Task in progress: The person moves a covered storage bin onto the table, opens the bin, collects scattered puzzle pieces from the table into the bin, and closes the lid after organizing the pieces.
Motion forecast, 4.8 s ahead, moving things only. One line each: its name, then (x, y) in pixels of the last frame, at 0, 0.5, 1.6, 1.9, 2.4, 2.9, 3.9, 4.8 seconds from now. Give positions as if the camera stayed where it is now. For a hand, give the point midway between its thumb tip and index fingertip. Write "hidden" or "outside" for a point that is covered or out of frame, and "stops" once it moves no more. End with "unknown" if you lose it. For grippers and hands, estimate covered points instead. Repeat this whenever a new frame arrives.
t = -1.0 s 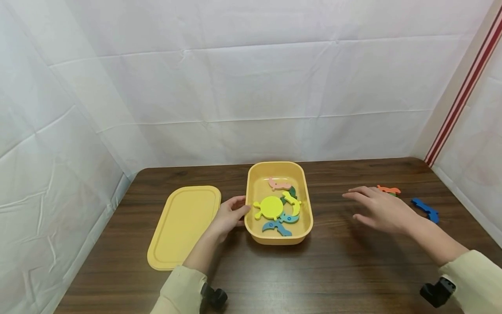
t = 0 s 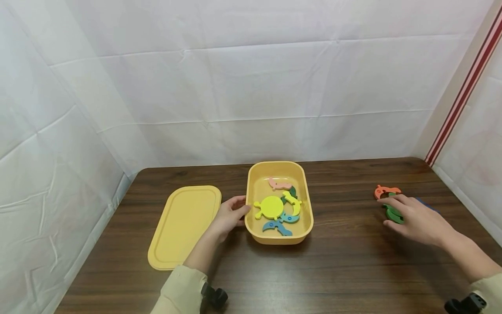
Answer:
light green curved puzzle piece: (397, 218) (397, 218) (399, 224) (399, 225) (397, 225) (396, 223) (383, 201) (367, 185)
right hand: (370, 209) (380, 214) (383, 223) (381, 223) (381, 222) (380, 221) (368, 200) (353, 185)

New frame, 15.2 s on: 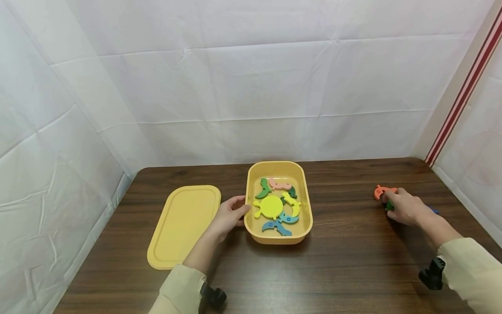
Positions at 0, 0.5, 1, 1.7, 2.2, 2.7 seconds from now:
green crocodile puzzle piece: (390, 206) (387, 200) (381, 193) (369, 186) (357, 183) (342, 181)
right hand: (375, 204) (373, 198) (367, 193) (354, 186) (343, 184) (330, 183)

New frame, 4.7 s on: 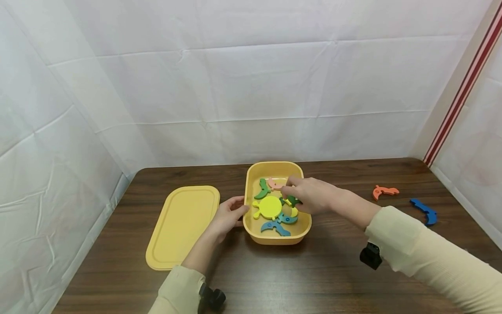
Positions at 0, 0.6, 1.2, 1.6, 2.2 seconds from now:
green crocodile puzzle piece: hidden (286, 211) (283, 218) (282, 220) (285, 224)

